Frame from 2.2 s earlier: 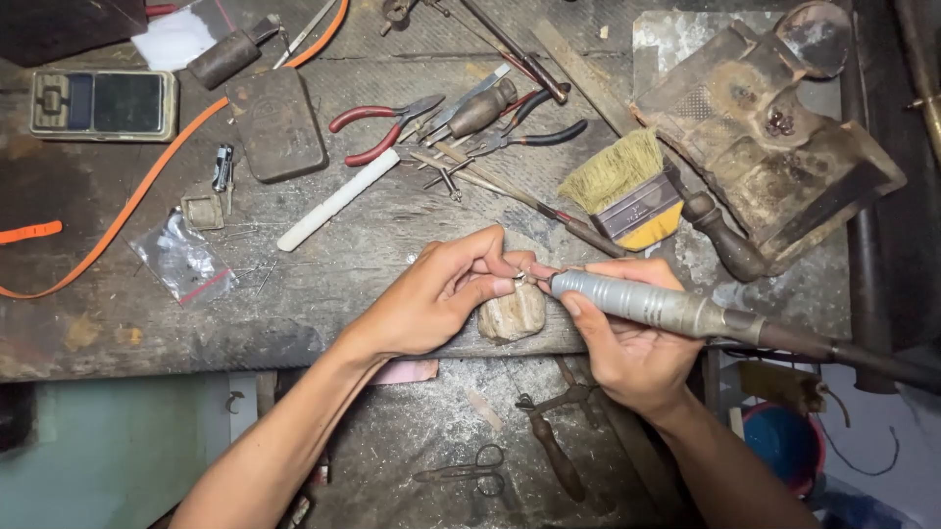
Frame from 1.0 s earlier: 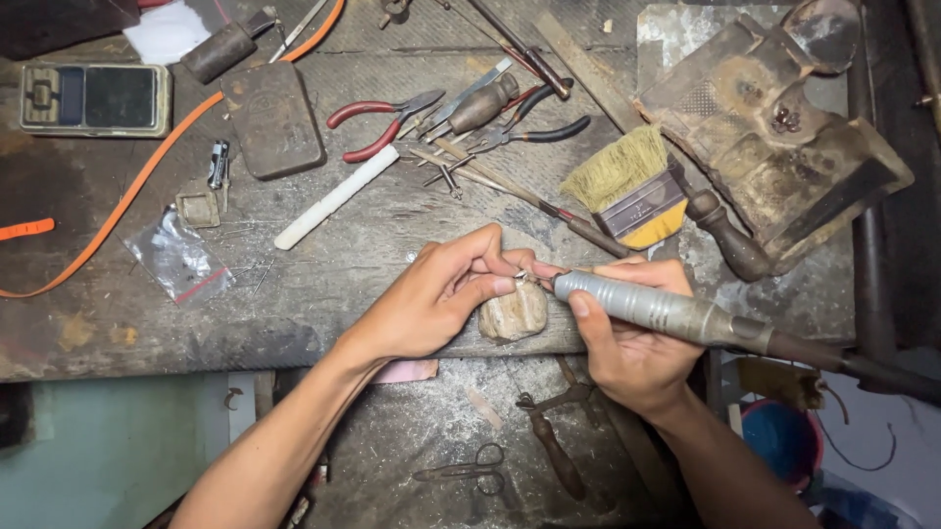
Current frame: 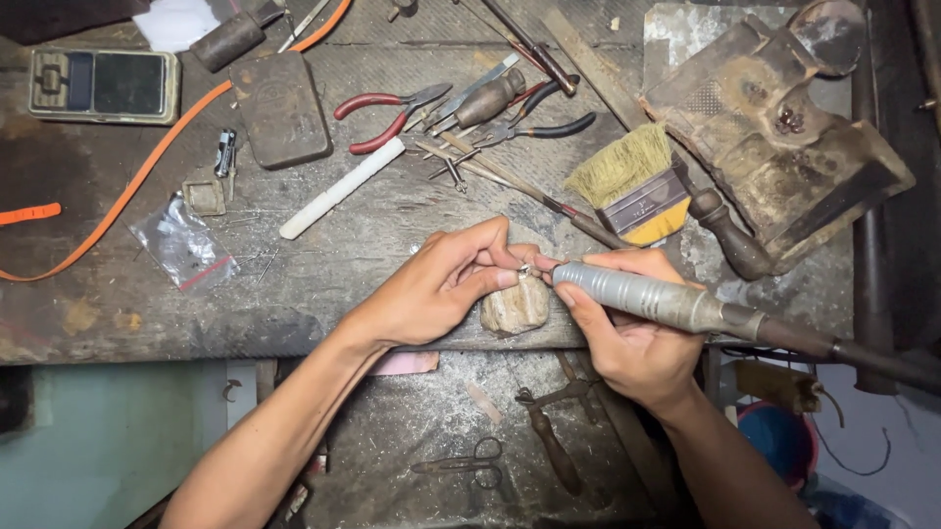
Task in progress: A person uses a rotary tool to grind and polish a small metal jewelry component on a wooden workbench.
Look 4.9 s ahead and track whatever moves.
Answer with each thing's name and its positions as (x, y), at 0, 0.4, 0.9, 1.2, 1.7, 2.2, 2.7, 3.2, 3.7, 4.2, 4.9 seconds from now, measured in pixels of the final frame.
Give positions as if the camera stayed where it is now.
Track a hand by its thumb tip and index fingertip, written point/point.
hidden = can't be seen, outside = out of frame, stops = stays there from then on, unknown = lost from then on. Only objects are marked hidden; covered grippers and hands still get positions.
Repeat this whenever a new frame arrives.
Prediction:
silver rotary tool handpiece: (650, 298) (683, 302) (681, 304) (694, 301) (704, 298) (709, 280) (659, 307) (654, 302) (655, 296) (656, 291) (657, 289)
left hand: (517, 273)/(513, 277) (514, 272)/(513, 276) (513, 272)/(504, 276) (513, 273)/(503, 275) (517, 272)/(523, 246) (517, 279)/(522, 268) (522, 271)/(500, 283) (515, 272)/(487, 284) stops
right hand: (565, 280)/(595, 269) (587, 281)/(625, 264) (622, 289)/(642, 262) (645, 289)/(663, 266) (654, 281)/(676, 255) (661, 268)/(685, 232) (594, 296)/(625, 274) (583, 290)/(613, 267) (572, 286)/(594, 261) stops

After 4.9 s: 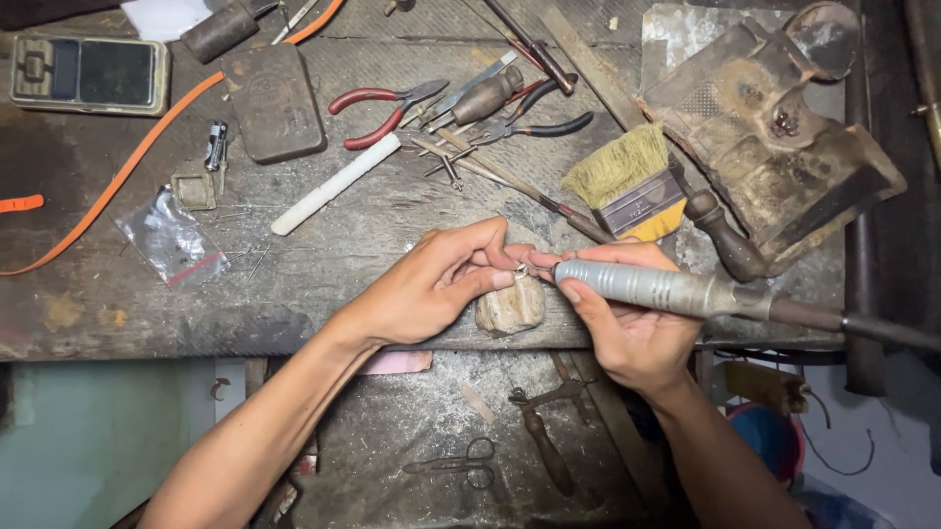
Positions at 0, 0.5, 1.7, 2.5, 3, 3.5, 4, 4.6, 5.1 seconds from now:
silver rotary tool handpiece: (653, 289) (678, 295) (663, 310) (681, 309) (672, 295) (662, 303) (656, 309) stops
small silver ring: (520, 270) (520, 268) (471, 255) (471, 255) (511, 268) (524, 271) stops
white wax stick: (335, 184) (335, 184) (342, 163) (392, 247) (285, 207) stops
left hand: (513, 271)/(487, 278) (509, 272)/(494, 275) (349, 173)/(331, 170) (406, 247)/(399, 239) (511, 281)/(529, 237) (519, 273)/(498, 282) stops
right hand: (570, 282)/(588, 259) (604, 279)/(622, 260) (590, 292)/(609, 269) (627, 306)/(642, 268) (632, 291)/(626, 260) (609, 294)/(631, 274) (592, 296)/(627, 278) (578, 291)/(611, 269) (575, 290)/(608, 270)

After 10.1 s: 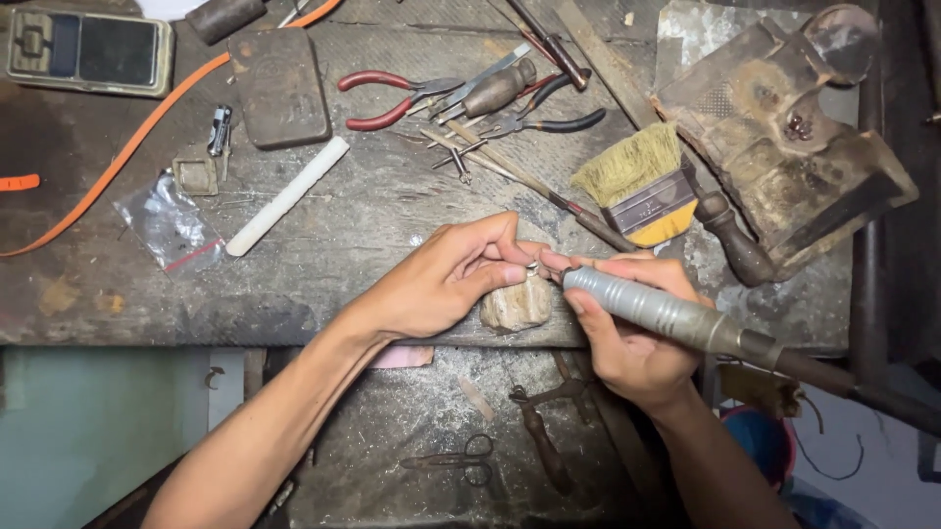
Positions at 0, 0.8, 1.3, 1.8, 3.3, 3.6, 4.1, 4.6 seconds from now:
silver rotary tool handpiece: (657, 310) (672, 313) (665, 312) (677, 310) (686, 298) stops
small silver ring: (531, 267) (531, 267) (531, 266) (530, 265) (515, 254) (514, 257) (513, 255) (459, 266)
left hand: (527, 267)/(507, 274) (523, 264)/(507, 277) (525, 267)/(515, 271) (520, 270)/(516, 266) (521, 270)/(514, 219) (521, 272)/(511, 216) (523, 273)/(515, 224) (461, 337)/(495, 348)
right hand: (573, 293)/(606, 271) (594, 294)/(627, 275) (587, 290)/(619, 271) (605, 289)/(639, 274) (628, 274)/(657, 255) (629, 273)/(654, 254) (628, 275)/(653, 255) (627, 281)/(654, 261)

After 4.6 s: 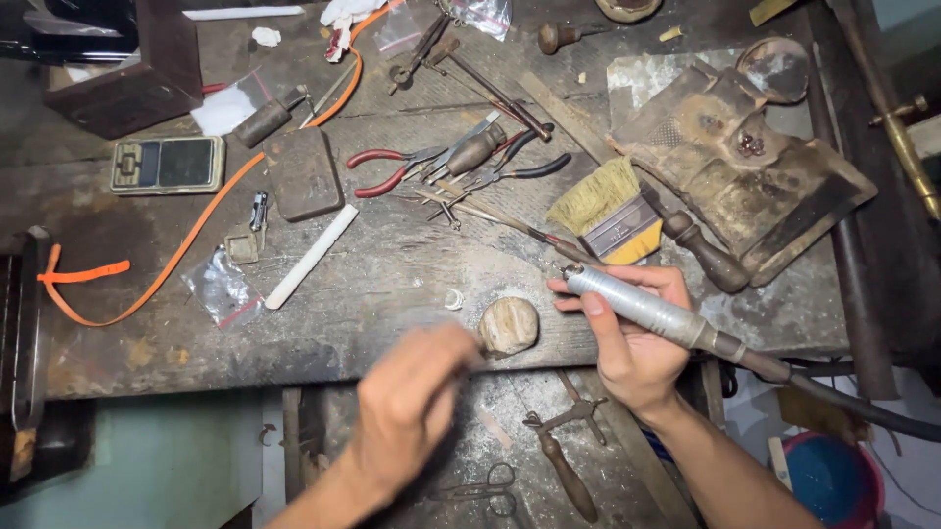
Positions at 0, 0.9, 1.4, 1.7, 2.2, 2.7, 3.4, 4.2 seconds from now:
silver rotary tool handpiece: (641, 307) (635, 309) (636, 309) (634, 307) (629, 310) (620, 323) (615, 321) (665, 289)
small silver ring: (454, 300) (454, 300) (454, 300) (454, 300) (454, 300) hidden hidden (502, 297)
white wax stick: (312, 257) (312, 257) (312, 257) (312, 257) (318, 251) (488, 288) (490, 292) (347, 223)
left hand: (444, 355)/(474, 364) (471, 458)/(539, 425) (490, 447)/(538, 442) (466, 453)/(541, 426) (322, 260)/(315, 245) (479, 299)/(488, 281) (479, 302)/(491, 284) (492, 305)/(506, 264)
right hand: (585, 296)/(608, 276) (584, 296)/(605, 277) (585, 295)/(608, 278) (583, 294)/(606, 278) (576, 297)/(602, 276) (562, 315)/(589, 293) (565, 314)/(585, 290) (625, 285)/(661, 246)

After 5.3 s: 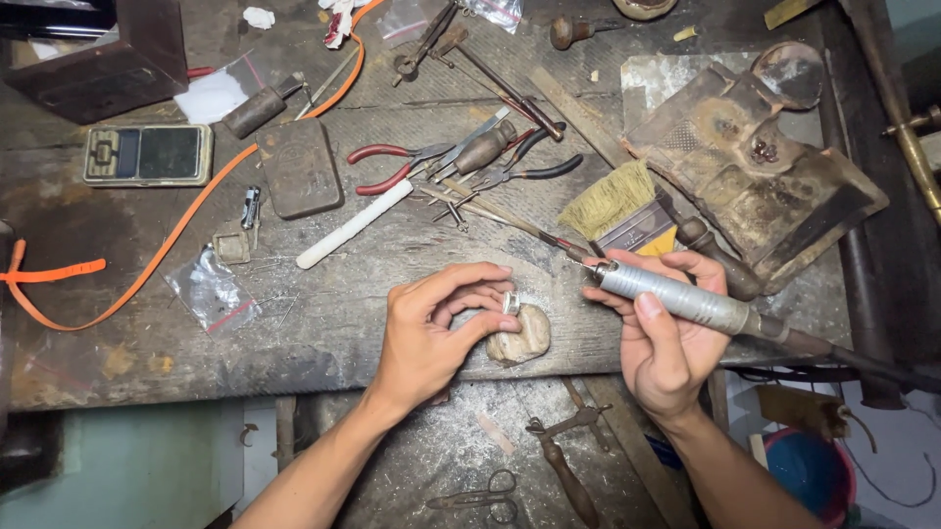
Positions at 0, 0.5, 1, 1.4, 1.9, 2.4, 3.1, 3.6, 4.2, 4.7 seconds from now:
silver rotary tool handpiece: (678, 297) (688, 293) (689, 299) (688, 288) (679, 289) (676, 290) (669, 298) (651, 316) (645, 314) (642, 317)
left hand: (517, 323)/(507, 275) (513, 315)/(517, 274) (510, 313)/(514, 267) (513, 316)/(518, 281) (516, 315)/(518, 292) (510, 316)/(521, 297) (513, 315)/(520, 303) (516, 315)/(508, 321) (515, 305)/(491, 316) (517, 308)/(494, 319)
right hand: (642, 297)/(666, 260) (657, 287)/(706, 248) (662, 293)/(704, 252) (662, 284)/(702, 248) (655, 287)/(675, 256) (654, 287)/(662, 260) (641, 296)/(646, 262) (615, 312)/(628, 293) (605, 311)/(624, 299) (606, 314)/(625, 293)

